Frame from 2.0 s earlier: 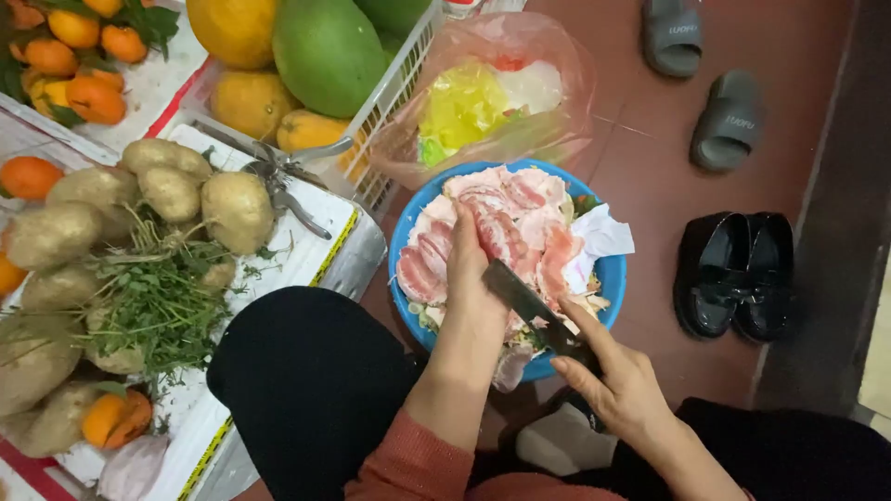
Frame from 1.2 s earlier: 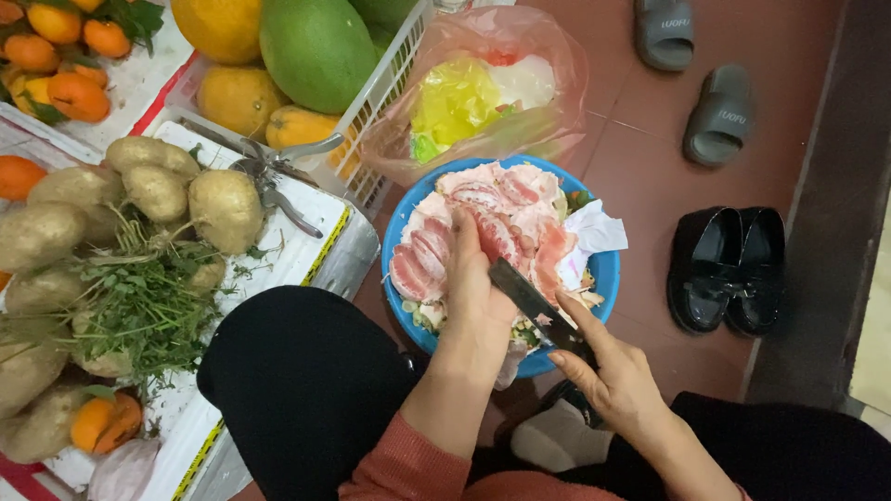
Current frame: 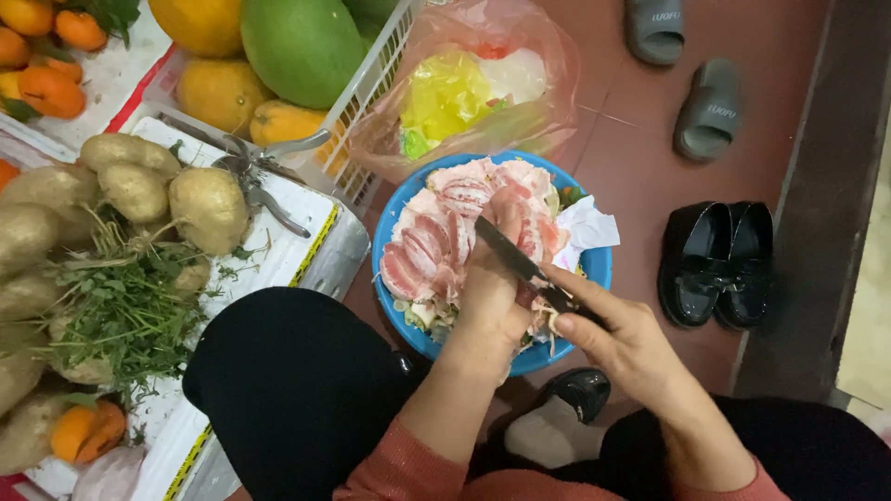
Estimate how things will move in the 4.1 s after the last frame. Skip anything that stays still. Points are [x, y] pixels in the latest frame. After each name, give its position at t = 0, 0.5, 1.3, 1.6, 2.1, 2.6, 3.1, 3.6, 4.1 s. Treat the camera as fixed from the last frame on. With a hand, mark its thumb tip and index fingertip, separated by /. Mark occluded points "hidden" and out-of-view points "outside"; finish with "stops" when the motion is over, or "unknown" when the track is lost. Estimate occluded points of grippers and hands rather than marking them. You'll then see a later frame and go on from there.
knife with wooden handle: [540, 283] [646, 260] [560, 305] [550, 293] [585, 278] [579, 318] [560, 287] [623, 276] [577, 317]
pink pomelo segment: [532, 248] [533, 254] [533, 248] [540, 251] [541, 262] [531, 246] [541, 252] [543, 267] [538, 249]
left hand: [504, 203]/[507, 191] [521, 214]/[546, 198] [506, 215]/[523, 197] [518, 214]/[531, 201] [512, 217]/[535, 201] [503, 212]/[521, 192] [519, 218]/[532, 203] [530, 219]/[541, 199] [515, 220]/[532, 198]
right hand: [557, 325]/[547, 271] [661, 266]/[632, 229] [569, 347]/[584, 269] [558, 332]/[570, 261] [604, 325]/[598, 258] [581, 355]/[593, 278] [560, 327]/[565, 261] [638, 292]/[613, 239] [582, 354]/[595, 280]

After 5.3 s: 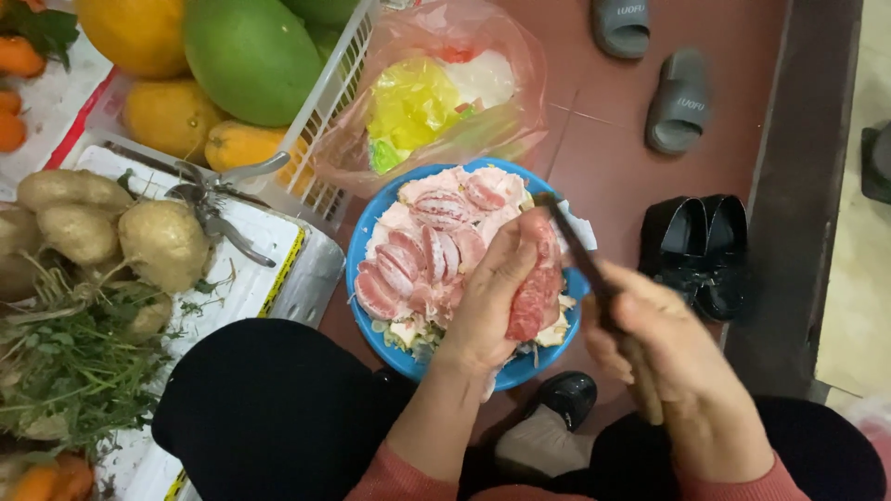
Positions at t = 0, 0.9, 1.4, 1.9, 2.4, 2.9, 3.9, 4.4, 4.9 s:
knife with wooden handle: [601, 296] [573, 308] [566, 298] [611, 301] [576, 302] [608, 311] [524, 332] stops
pink pomelo segment: [536, 278] [533, 269] [531, 276] [550, 296] [544, 299] [548, 305] [475, 262] [530, 274] [693, 325]
left hand: [528, 246]/[545, 219] [521, 246]/[542, 215] [525, 253]/[544, 218] [546, 265]/[562, 244] [540, 268]/[560, 241] [552, 275]/[557, 269] [454, 226]/[467, 208] [519, 249]/[527, 217] [519, 244]/[545, 231]
right hand: [624, 300]/[578, 260] [578, 348]/[590, 263] [573, 341]/[585, 259] [628, 305]/[584, 269] [577, 350]/[583, 269] [610, 318]/[580, 281] [601, 255]/[609, 248] [531, 289]/[543, 240] [712, 323]/[698, 284]

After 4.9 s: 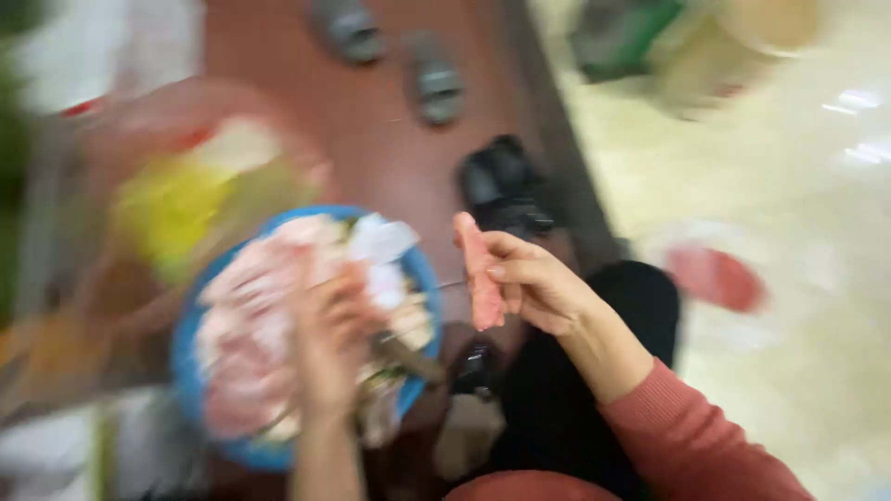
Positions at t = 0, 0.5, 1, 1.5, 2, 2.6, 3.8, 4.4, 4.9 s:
pink pomelo segment: [482, 276] [795, 313] [710, 292] [665, 294] [695, 288] [664, 271] [705, 289] [692, 300] [691, 296]
clear plastic bag with pomelo segments: [707, 281] [707, 281] [707, 281] [707, 281] [707, 281] [707, 281] [736, 311] [722, 313] [724, 313]
left hand: [312, 287]/[339, 259] [379, 300]/[378, 272] [355, 310]/[354, 282] [376, 317]/[368, 284] [350, 329]/[343, 296] [356, 325]/[348, 295] [701, 286]/[703, 242] [645, 280]/[631, 290] [648, 281]/[646, 273]
right hand: [490, 268]/[470, 241] [819, 311]/[793, 299] [717, 285]/[695, 283] [669, 280]/[671, 282] [705, 283]/[701, 273] [662, 275]/[653, 270] [677, 295]/[686, 282] [695, 302]/[697, 290] [708, 303]/[704, 290]

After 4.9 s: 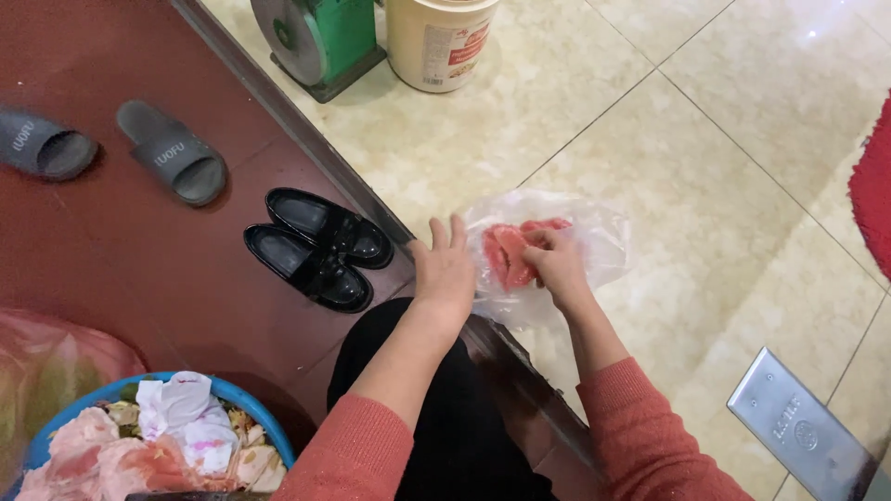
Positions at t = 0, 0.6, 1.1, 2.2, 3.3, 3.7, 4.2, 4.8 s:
pink pomelo segment: [514, 252] [528, 257] [528, 258] [516, 256] [480, 249] [478, 248] [480, 243] hidden
clear plastic bag with pomelo segments: [546, 255] [533, 258] [527, 256] [530, 258] [527, 249] [527, 247] [518, 246] [518, 246]
left hand: [456, 270]/[457, 257] [501, 261]/[497, 256] [473, 259]/[461, 255] [487, 276]/[494, 258] [469, 258]/[459, 243] [481, 248]/[458, 238] [431, 310]/[441, 258] outside
right hand: [527, 254]/[524, 240] [535, 249]/[535, 237] [537, 248]/[539, 239] [523, 246]/[523, 234] [475, 255]/[481, 241] [472, 262]/[481, 246] [474, 261]/[467, 241] [277, 367]/[245, 348]

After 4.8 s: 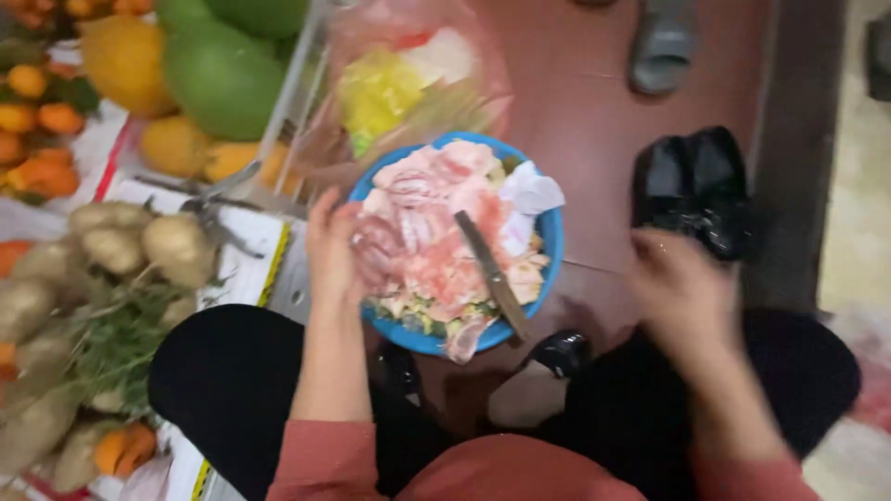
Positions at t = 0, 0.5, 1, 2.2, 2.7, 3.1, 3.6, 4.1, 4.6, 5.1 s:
knife with wooden handle: [493, 276] [484, 245] [511, 243] [463, 280] [466, 278] [465, 268] [468, 251] [475, 259] [520, 240] [499, 266]
pink pomelo segment with membrane: [409, 230] [409, 230] [405, 218] [409, 213] [416, 218] [437, 222] [470, 223] [472, 220] [482, 231] [473, 223]
left hand: [351, 219]/[333, 192] [393, 223]/[390, 209] [392, 212]/[385, 195] [389, 197]/[401, 187] [399, 202]/[407, 202] [415, 198]/[423, 210] [442, 196]/[448, 205] [457, 195]/[461, 205] [461, 203]/[471, 212] [449, 204]/[469, 191]
right hand: [639, 269]/[640, 235] [499, 291]/[502, 240] [502, 271]/[519, 247] [473, 308]/[478, 271] [478, 309]/[491, 261] [469, 292]/[477, 242] [471, 276]/[479, 221] [480, 288]/[487, 230] [523, 247]/[516, 212] [508, 302]/[521, 237]

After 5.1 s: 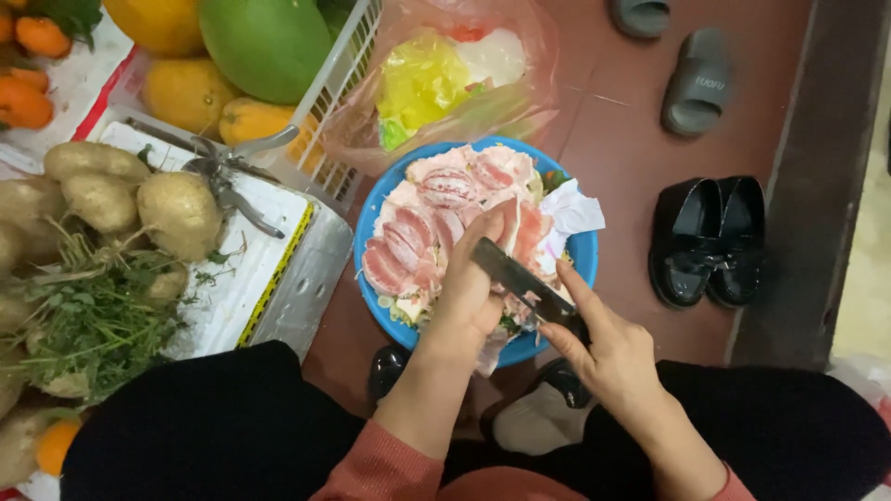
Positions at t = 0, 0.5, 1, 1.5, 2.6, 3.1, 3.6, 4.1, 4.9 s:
knife with wooden handle: [539, 294] [526, 267] [612, 238] [550, 276] [577, 256] [599, 243] [594, 235] [528, 288] [528, 288]
pink pomelo segment with membrane: [512, 244] [528, 243] [524, 261] [507, 260] [534, 273] [531, 276] [522, 289] [522, 258] [529, 264]
left hand: [492, 221]/[512, 208] [512, 225]/[512, 237] [520, 234]/[532, 226] [501, 224]/[512, 225] [531, 236]/[542, 212] [534, 246]/[555, 227] [536, 275]/[550, 263] [509, 231]/[518, 228] [522, 232]/[523, 242]
right hand: [544, 333]/[565, 266] [529, 305]/[535, 245] [628, 234]/[603, 196] [560, 316]/[566, 254] [596, 262]/[571, 229] [615, 237]/[585, 202] [602, 215]/[589, 191] [546, 266]/[555, 233] [540, 251]/[554, 262]

